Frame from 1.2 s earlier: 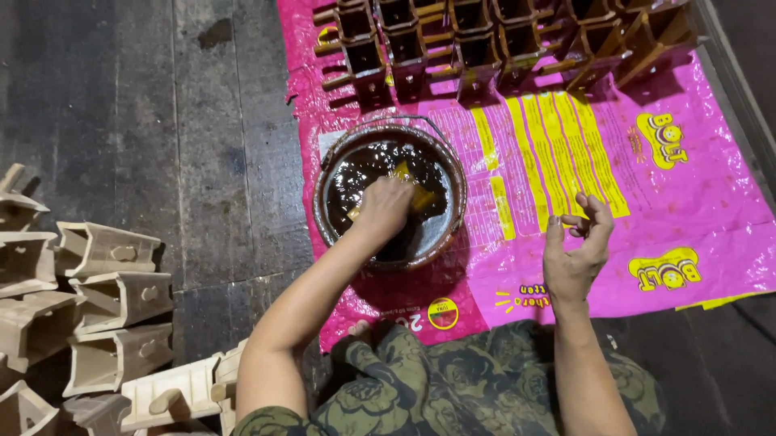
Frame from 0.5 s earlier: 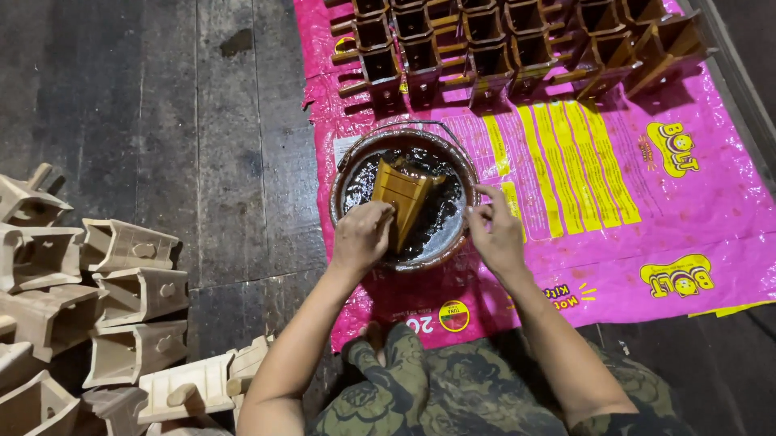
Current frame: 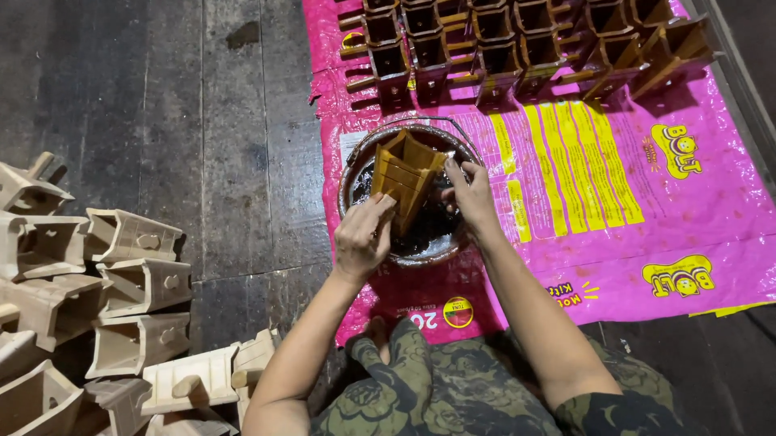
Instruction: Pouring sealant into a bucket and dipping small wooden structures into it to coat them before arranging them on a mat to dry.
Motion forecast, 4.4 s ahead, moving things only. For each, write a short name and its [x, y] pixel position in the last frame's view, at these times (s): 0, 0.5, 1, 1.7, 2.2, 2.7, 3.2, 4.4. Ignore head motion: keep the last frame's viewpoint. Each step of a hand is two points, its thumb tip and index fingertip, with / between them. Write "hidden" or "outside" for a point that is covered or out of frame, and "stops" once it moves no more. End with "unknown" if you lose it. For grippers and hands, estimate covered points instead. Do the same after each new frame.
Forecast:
stained wooden box-shaped holder: [406, 179] [419, 168] [410, 186] [409, 185] [417, 171] [421, 167] [452, 147] [427, 175]
left hand: [391, 214]/[393, 203] [406, 223]/[401, 210] [359, 221]/[338, 196] [385, 203]/[342, 164] [393, 205]/[349, 157] [401, 204]/[361, 157] [409, 205]/[364, 163] [415, 215]/[382, 188]
right hand: [448, 162]/[464, 168] [441, 164]/[473, 164] [433, 189]/[466, 174] [434, 194]/[465, 174] [446, 189]/[481, 167] [451, 186]/[487, 163] [489, 180]/[535, 148] [456, 191]/[487, 177]

